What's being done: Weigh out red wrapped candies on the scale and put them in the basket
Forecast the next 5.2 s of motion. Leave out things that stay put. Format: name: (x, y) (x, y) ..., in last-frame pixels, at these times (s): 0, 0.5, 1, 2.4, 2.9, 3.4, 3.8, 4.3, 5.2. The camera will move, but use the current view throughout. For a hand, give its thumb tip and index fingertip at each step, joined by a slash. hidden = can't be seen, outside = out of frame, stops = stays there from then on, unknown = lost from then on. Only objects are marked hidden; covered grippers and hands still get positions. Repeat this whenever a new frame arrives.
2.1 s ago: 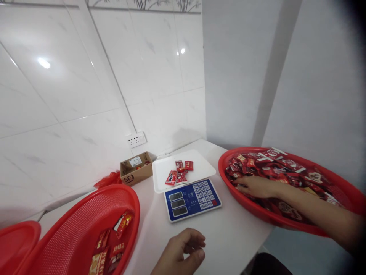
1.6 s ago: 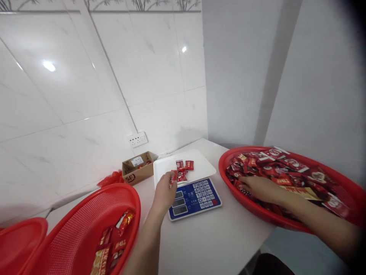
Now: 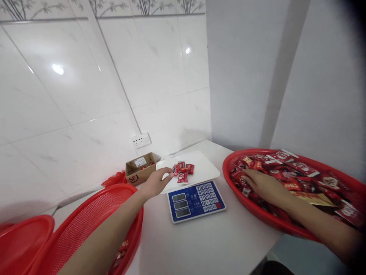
red candy packet: (245, 180) (223, 233) (229, 240) hidden hidden hidden hidden hidden hidden
left hand: (173, 173)/(175, 173) (230, 235)/(227, 232) (237, 246)/(226, 240) (169, 170)/(169, 166) (156, 176)/(157, 166) (147, 208)/(146, 187) (196, 179)/(188, 161) (194, 171)/(187, 168) unknown
right hand: (243, 175)/(239, 174) (219, 223)/(210, 212) (231, 243)/(229, 255) unknown

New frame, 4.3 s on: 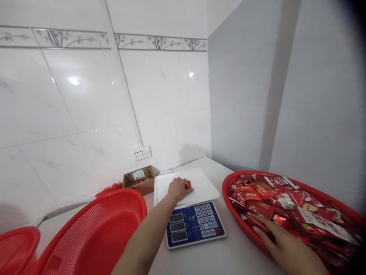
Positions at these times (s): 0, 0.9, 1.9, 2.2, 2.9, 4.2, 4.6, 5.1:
bunch of red wrapped candies: (186, 185) hidden (140, 229) stops
handful of small red candies: hidden hidden hidden hidden (226, 194) (187, 187) stops
right hand: (255, 228)/(251, 216) (256, 226)/(251, 216) (274, 236)/(261, 215) (274, 235)/(263, 216) (226, 198)/(224, 185) (248, 180)/(240, 171) (313, 227)/(284, 192) (255, 203)/(246, 194)

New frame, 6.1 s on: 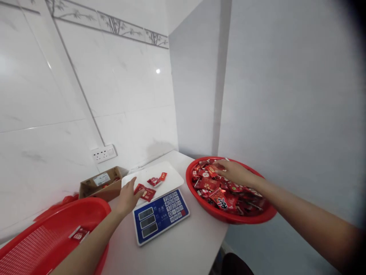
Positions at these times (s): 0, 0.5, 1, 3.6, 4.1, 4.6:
orange-red candy packet: hidden (204, 172) (206, 164) (165, 184) stops
left hand: (143, 188)/(138, 178) (170, 201)/(167, 184) (172, 207)/(169, 191) unknown
right hand: (215, 171)/(211, 167) (210, 175)/(208, 173) (210, 170)/(208, 168) (176, 177)/(175, 178) (213, 207)/(210, 201) (213, 206)/(209, 200)

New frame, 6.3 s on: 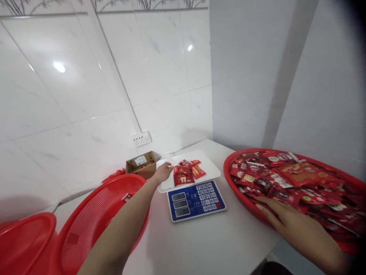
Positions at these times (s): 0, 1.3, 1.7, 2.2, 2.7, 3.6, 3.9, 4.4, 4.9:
dark red snack packet: (181, 170) (181, 170) (181, 170) (181, 170) (183, 168) (209, 180) (263, 232) (257, 224) hidden
left hand: (172, 167)/(172, 166) (176, 169)/(183, 166) (172, 168)/(175, 165) (178, 168)/(176, 164) (186, 172)/(183, 166) (208, 181)/(208, 181) (267, 237)/(256, 219) (247, 238)/(248, 205) (190, 170)/(180, 162)

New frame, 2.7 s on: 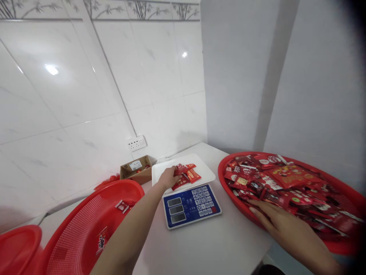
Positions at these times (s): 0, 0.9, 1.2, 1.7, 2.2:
dark red snack packet: (178, 172) (203, 185) (257, 236) (250, 228) hidden
left hand: (181, 176)/(179, 171) (203, 185)/(203, 185) (261, 241)/(250, 223) (241, 243)/(242, 209) (185, 175)/(175, 166)
right hand: (252, 210)/(247, 202) (253, 214)/(247, 197) (248, 242)/(238, 230) (244, 227)/(240, 225) unknown

